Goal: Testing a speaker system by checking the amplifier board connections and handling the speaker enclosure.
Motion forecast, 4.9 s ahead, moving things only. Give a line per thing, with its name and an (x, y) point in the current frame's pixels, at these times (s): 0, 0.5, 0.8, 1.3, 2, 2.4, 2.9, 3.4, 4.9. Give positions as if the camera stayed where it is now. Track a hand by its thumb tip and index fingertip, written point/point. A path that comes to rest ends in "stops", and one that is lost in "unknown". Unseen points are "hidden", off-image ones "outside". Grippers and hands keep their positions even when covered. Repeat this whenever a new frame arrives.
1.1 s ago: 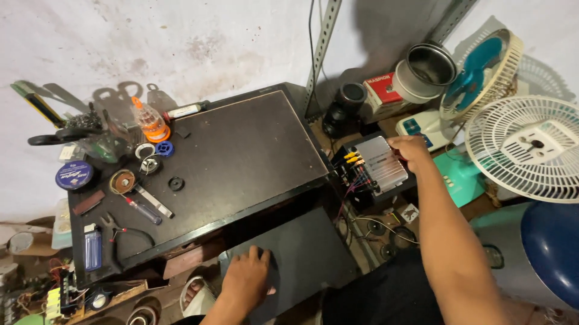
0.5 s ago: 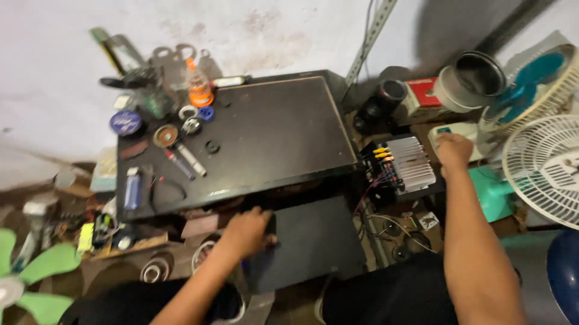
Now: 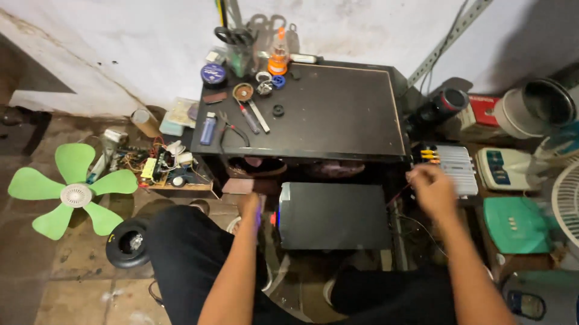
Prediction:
black speaker enclosure: (333, 218) (335, 227) (334, 232) (337, 228) (359, 240) (390, 250) (438, 228) (450, 157) (420, 96)
left hand: (255, 199)/(254, 199) (265, 224)/(268, 226) (266, 229)/(271, 236) (270, 228)/(278, 230) (265, 206)/(278, 217) (264, 203)/(285, 212) (278, 163)/(303, 174) (327, 67)/(318, 96) (336, 122)/(320, 110)
right hand: (413, 173)/(413, 170) (362, 195)/(387, 189) (365, 192)/(387, 191) (373, 190)/(388, 205) (421, 206)/(424, 213) (468, 222)/(474, 229) (567, 233)/(545, 239) outside outside/(577, 131)

